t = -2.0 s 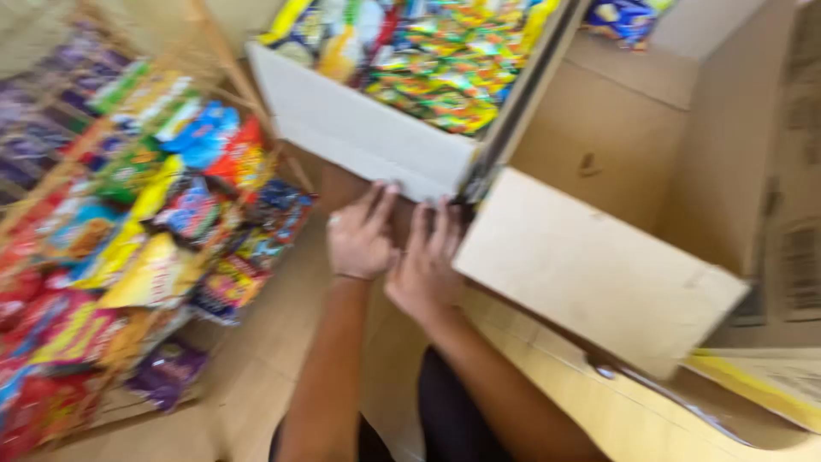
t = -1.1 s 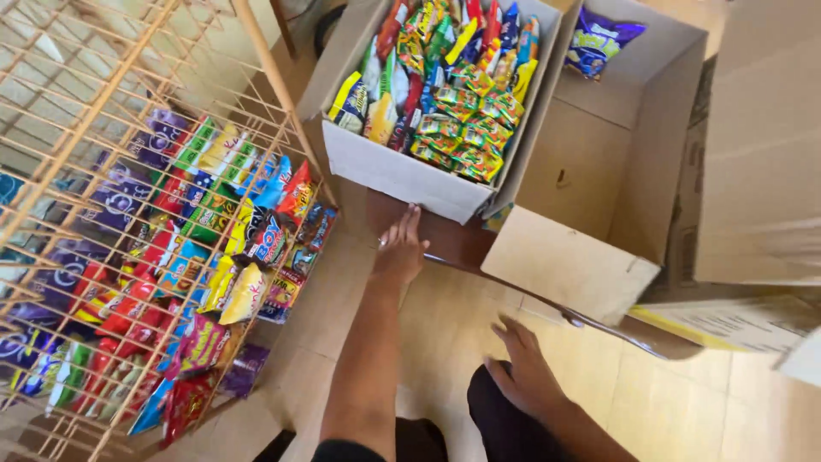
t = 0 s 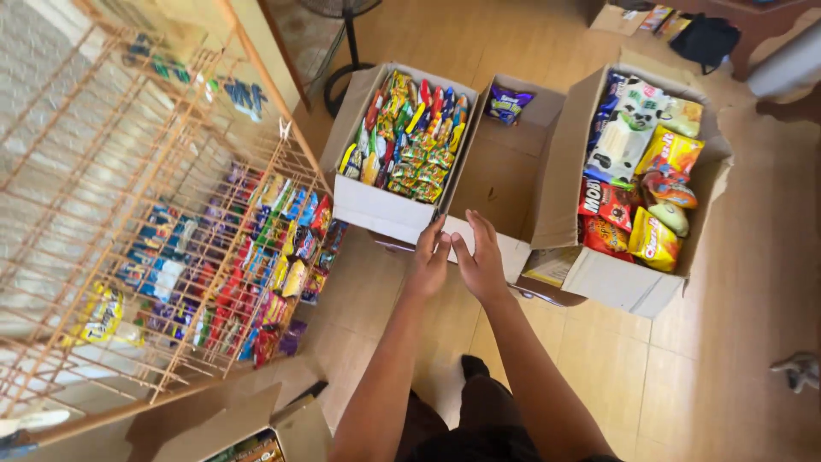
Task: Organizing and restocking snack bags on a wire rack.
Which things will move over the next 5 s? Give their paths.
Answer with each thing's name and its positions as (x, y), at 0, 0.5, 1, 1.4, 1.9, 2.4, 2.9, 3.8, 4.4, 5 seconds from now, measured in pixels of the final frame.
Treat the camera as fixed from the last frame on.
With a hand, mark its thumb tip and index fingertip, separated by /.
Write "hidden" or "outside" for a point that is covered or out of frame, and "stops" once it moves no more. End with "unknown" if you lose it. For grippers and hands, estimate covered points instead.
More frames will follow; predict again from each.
purple Cheese Ring snack bag: (508, 104) (508, 104) (508, 104) (508, 104) (508, 104) (505, 109) (509, 110) (496, 160) (391, 196) (313, 247)
left hand: (446, 234)/(441, 215) (499, 175)/(490, 160) (500, 121)/(488, 115) (496, 78)/(487, 74) (506, 59)/(497, 57) (511, 78)/(494, 64) (513, 27)/(506, 35) (485, 103)/(484, 111) (358, 176)/(356, 181) (262, 251)/(251, 248)
right hand: (455, 236)/(469, 211) (515, 167)/(524, 151) (511, 119)/(518, 113) (507, 76)/(512, 77) (515, 66)/(520, 73) (521, 69)/(528, 75) (543, 36)/(536, 54) (513, 120)/(521, 118) (375, 171)/(380, 160) (283, 241)/(290, 224)

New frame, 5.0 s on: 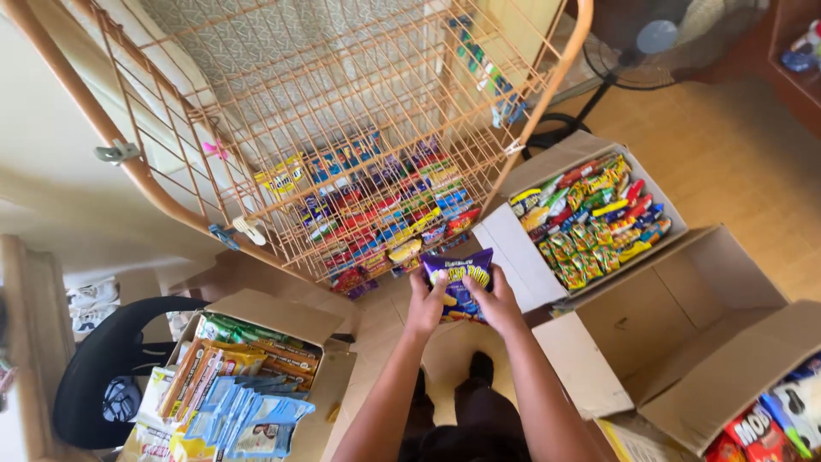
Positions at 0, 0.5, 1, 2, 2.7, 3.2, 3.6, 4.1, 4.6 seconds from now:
purple Cheese Ring snack bag: (458, 281) (444, 249) (425, 197) (422, 185) (424, 182) (420, 185) (421, 185) (419, 187) (421, 180)
left hand: (444, 271)/(434, 258) (438, 243)/(416, 232) (417, 210)/(401, 199) (428, 239)/(409, 224) (429, 240)/(418, 216) (426, 232)/(415, 210) (420, 234)/(412, 211) (416, 231)/(399, 212) (421, 233)/(403, 212)
right hand: (467, 278)/(477, 265) (452, 248)/(462, 223) (432, 198)/(439, 176) (442, 201)/(455, 187) (436, 206)/(444, 189) (435, 207)/(438, 190) (431, 208)/(436, 185) (424, 208)/(433, 182) (420, 208)/(432, 190)

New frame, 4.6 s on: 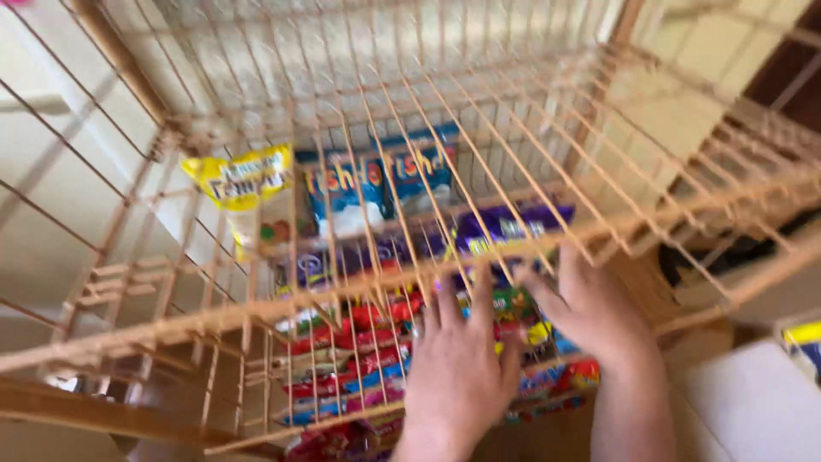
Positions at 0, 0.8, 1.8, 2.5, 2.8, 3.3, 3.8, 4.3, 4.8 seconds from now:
purple Cheese Ring snack bag: (511, 234) (513, 281) (506, 186) (499, 184) (502, 189) (509, 188) (512, 191) (498, 183) (499, 187)
left hand: (522, 337)/(478, 268) (526, 356)/(460, 277) (465, 237)/(452, 188) (451, 240)/(437, 185) (450, 244)/(434, 192) (448, 247)/(444, 190) (445, 249)/(437, 190) stops
right hand: (518, 273)/(548, 239) (521, 299)/(560, 235) (522, 207)/(528, 140) (510, 231)/(497, 166) (511, 236)/(501, 163) (515, 231)/(487, 170) (520, 223)/(494, 169) (511, 217)/(487, 166) (499, 236)/(481, 169)

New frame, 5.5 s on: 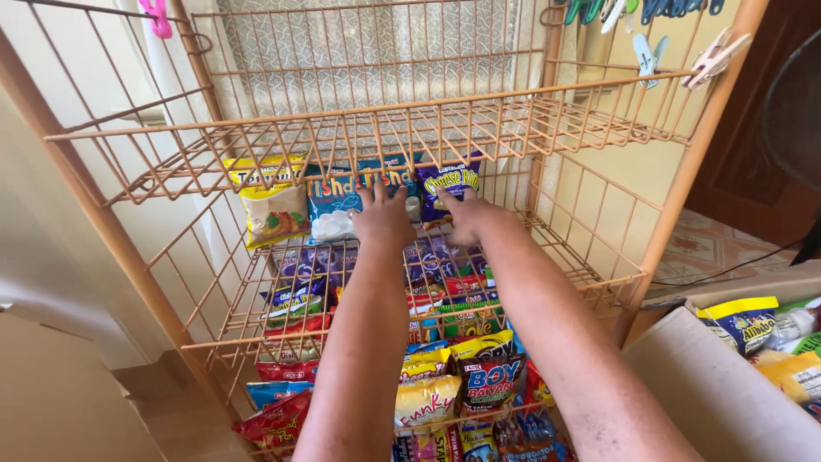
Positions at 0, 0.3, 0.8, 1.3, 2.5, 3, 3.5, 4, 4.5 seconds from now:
purple Cheese Ring snack bag: (449, 187) (448, 184) (452, 193) (446, 193) (429, 197) (429, 197) (429, 197) (439, 190) (440, 194)
left hand: (412, 234)/(400, 184) (409, 230)/(398, 182) (390, 245)/(340, 212) (319, 214)/(285, 187) (276, 210)/(272, 174) (282, 215)/(274, 173) (318, 226)/(289, 176) (348, 249)/(361, 209) (345, 237)/(360, 197)
right hand: (452, 247)/(438, 186) (446, 241)/(441, 178) (448, 247)/(436, 193) (437, 234)/(430, 187) (341, 253)/(317, 190) (339, 235)/(330, 175) (334, 230)/(345, 168) (442, 243)/(443, 196) (442, 240)/(439, 193)

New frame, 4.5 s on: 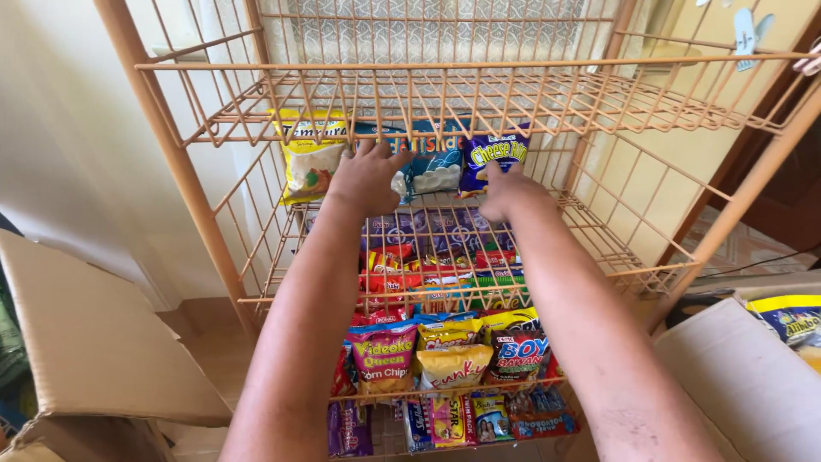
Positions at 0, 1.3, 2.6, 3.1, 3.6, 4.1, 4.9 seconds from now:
yellow and navy Alibaba snack bag: (789, 321) (789, 321) (789, 321) outside outside outside outside
left hand: (392, 199)/(411, 156) outside outside outside outside outside outside

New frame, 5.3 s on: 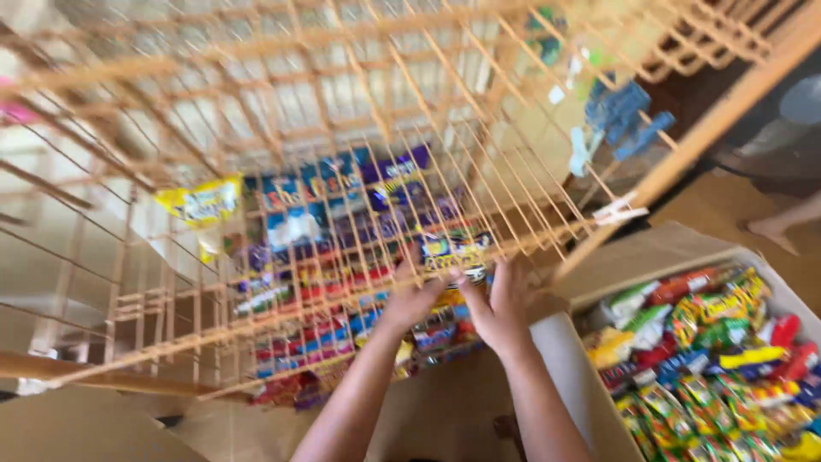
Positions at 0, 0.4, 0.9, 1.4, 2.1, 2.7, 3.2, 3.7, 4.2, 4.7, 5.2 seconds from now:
yellow and navy Alibaba snack bag: (455, 253) (460, 190) (447, 176) (455, 163) (455, 159) (454, 161) (457, 167) (445, 169) (467, 191) stops
left hand: (455, 275)/(434, 247) (443, 233)/(421, 198) (413, 209)/(399, 174) (414, 209)/(399, 173) (369, 244)/(336, 206) (338, 248)/(295, 210) (281, 222)/(239, 187) (283, 227)/(224, 189) (439, 273)/(413, 236) (598, 354)/(611, 322) (640, 357)/(642, 344)
right hand: (464, 273)/(501, 243) (457, 195)/(463, 182) (444, 176)/(467, 165) (429, 192)/(458, 162) (431, 193)/(452, 154) (432, 184)/(450, 152) (398, 191)/(414, 155) (414, 184)/(430, 162) (440, 236)/(444, 235) (610, 359)/(605, 334) (674, 372)/(666, 359)

